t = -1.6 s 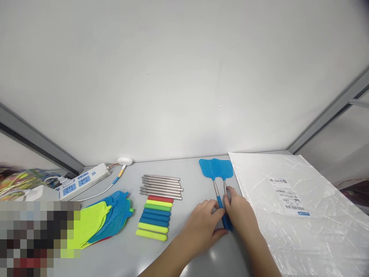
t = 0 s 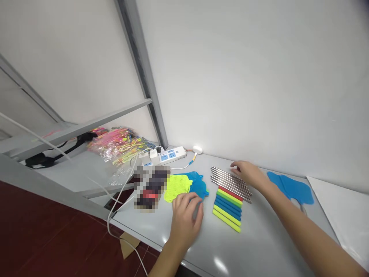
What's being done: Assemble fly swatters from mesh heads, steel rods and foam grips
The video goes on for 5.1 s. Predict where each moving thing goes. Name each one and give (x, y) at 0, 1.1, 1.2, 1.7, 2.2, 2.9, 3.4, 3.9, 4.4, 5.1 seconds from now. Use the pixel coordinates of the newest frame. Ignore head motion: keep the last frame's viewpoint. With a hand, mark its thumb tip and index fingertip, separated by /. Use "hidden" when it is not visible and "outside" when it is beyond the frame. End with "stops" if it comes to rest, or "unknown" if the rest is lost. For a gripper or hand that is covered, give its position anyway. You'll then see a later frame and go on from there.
blue mesh swatter head: (196, 185) (196, 188) (195, 188) (237, 176) (242, 255) (207, 229) (196, 227) (196, 225) (199, 225) (199, 225)
telescopic steel rod: (229, 172) (205, 172) (204, 172) (277, 197) outside (242, 214) (247, 218) (296, 261) outside outside
blue foam grip: (228, 210) (228, 210) (228, 210) (228, 210) (228, 210) (227, 210) (231, 210) (271, 231) (253, 252) outside
left hand: (199, 205)/(202, 201) (189, 197)/(188, 186) (190, 198)/(188, 187) (194, 200)/(195, 192) (233, 256)/(220, 230) (218, 242)/(220, 232) (230, 236)/(233, 230) (227, 227)/(230, 223) (264, 264)/(270, 259) outside
right hand: (232, 168)/(231, 168) (198, 179)/(198, 174) (199, 179)/(202, 178) (254, 184)/(257, 189) outside (244, 218)/(247, 226) (249, 221)/(246, 219) (291, 259)/(287, 248) outside/(257, 268) outside

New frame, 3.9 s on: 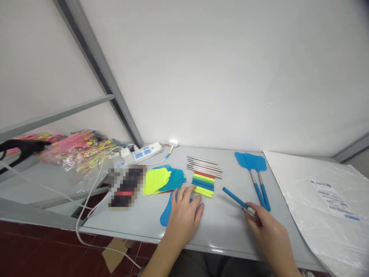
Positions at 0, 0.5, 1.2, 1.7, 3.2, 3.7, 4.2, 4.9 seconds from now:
blue mesh swatter head: (174, 211) (177, 210) (177, 210) (177, 210) (177, 210) (177, 210) (195, 224) (285, 207)
telescopic steel rod: (251, 214) (233, 245) (296, 272) outside (185, 244) (173, 235) (166, 224) (234, 213)
blue foam grip: (235, 198) (216, 218) (222, 266) outside (163, 262) (168, 252) (159, 247) (220, 215)
left hand: (200, 203)/(202, 200) (220, 218)/(227, 214) (233, 271)/(235, 253) (193, 259)/(210, 250) (138, 245)/(164, 243) (175, 241)/(179, 252) (168, 243)/(171, 227) (231, 221)/(232, 212)
right hand: (247, 213)/(246, 207) (227, 237)/(221, 226) (316, 239)/(297, 265) (259, 255)/outside (201, 206)/(193, 234) (179, 215)/(168, 217) (196, 253)/(195, 228) (286, 214)/(282, 221)

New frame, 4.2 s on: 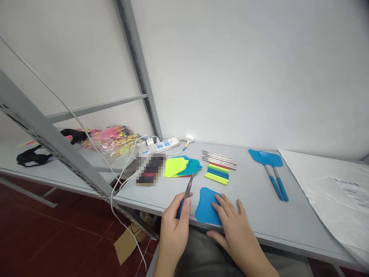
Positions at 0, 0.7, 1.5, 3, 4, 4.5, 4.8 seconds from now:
blue mesh swatter head: (210, 206) (303, 191) (298, 192) (286, 193) (291, 195) (365, 208) outside
telescopic steel rod: (188, 189) (249, 195) (250, 198) (249, 206) (256, 218) (267, 221) (273, 219)
blue foam grip: (182, 206) (234, 195) hidden hidden hidden (211, 230) (215, 218)
left hand: (190, 203)/(191, 194) (246, 200)/(247, 195) (245, 202)/(247, 198) (246, 211)/(250, 209) (252, 224)/(251, 234) (253, 228)/(252, 226) (249, 219)/(241, 227)
right hand: (212, 227)/(210, 206) (302, 193)/(299, 201) (295, 195)/(292, 203) (270, 197)/(273, 211) (276, 202)/(275, 219) (288, 214)/(278, 219) (299, 215)/(285, 221)

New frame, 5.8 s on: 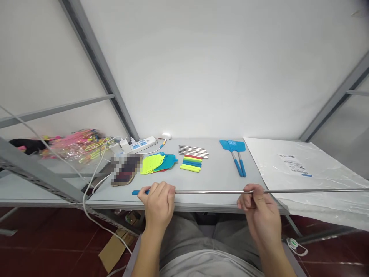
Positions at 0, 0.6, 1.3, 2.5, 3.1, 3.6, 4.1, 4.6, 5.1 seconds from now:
blue mesh swatter head: hidden hidden (364, 193) (342, 210) (305, 194) (292, 190) (251, 194) (253, 179) (229, 134)
telescopic steel rod: (254, 192) (249, 190) (211, 194) (235, 200) (221, 194) (210, 190) (206, 193) (213, 189) (226, 155)
blue foam grip: (147, 192) (145, 172) (109, 194) (133, 196) (163, 193) (154, 191) (183, 194) (193, 196) (215, 179)
left hand: (172, 188)/(174, 196) (202, 220)/(209, 220) (154, 188)/(166, 193) (123, 191)/(135, 192) (157, 190)/(166, 189) (153, 184)/(159, 189) (181, 188)/(190, 191) (197, 200)/(198, 196) (224, 163)/(227, 172)
right hand: (258, 187)/(246, 190) (265, 186)/(255, 189) (265, 189)/(255, 192) (306, 194)/(296, 199) (254, 186)/(241, 181) (278, 187)/(282, 195) (240, 190)/(240, 200) (241, 180)/(244, 192) (244, 186)/(241, 179)

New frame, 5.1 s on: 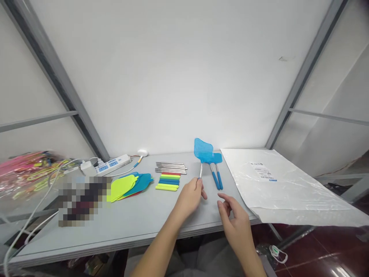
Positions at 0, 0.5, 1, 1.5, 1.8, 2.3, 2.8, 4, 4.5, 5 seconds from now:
blue mesh swatter head: (203, 150) (202, 154) (201, 158) stops
blue foam grip: (191, 199) (205, 185) (208, 185) (210, 185) (211, 185) (210, 179) (212, 182) stops
yellow foam grip: (168, 185) (168, 185) (168, 185) (168, 185) (168, 185) (168, 185) (168, 185) (169, 190) (162, 180) (150, 184)
telescopic steel rod: hidden hidden hidden hidden hidden (170, 163) (170, 163) (170, 164) (171, 145) (189, 165)
left hand: (200, 179)/(204, 189) (210, 175)/(206, 172) (211, 176)/(207, 174) (210, 175)/(206, 172) (211, 176)/(207, 173) (213, 185)/(210, 183) (174, 193)/(170, 194) (170, 199)/(166, 197) (161, 185)/(164, 181) (150, 176)/(155, 183)
right hand: (219, 203)/(218, 195) (221, 197)/(222, 190) (218, 198)/(223, 187) (218, 198)/(223, 187) (218, 198)/(222, 186) (217, 199)/(219, 187) (209, 191)/(208, 185) (170, 165)/(172, 166) (172, 150)/(174, 150) (188, 158)/(181, 174)

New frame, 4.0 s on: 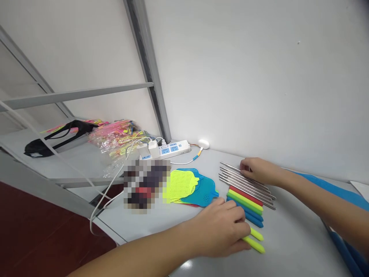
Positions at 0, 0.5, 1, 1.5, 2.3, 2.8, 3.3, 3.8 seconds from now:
yellow foam grip: (251, 231) (252, 221) outside hidden outside outside outside outside
telescopic steel rod: (244, 172) (267, 147) hidden hidden outside outside outside outside
left hand: (254, 253)/(241, 235) (247, 226)/(249, 215) (272, 249)/(272, 261) outside outside unknown
right hand: (242, 172)/(244, 174) (265, 156)/(266, 157) unknown

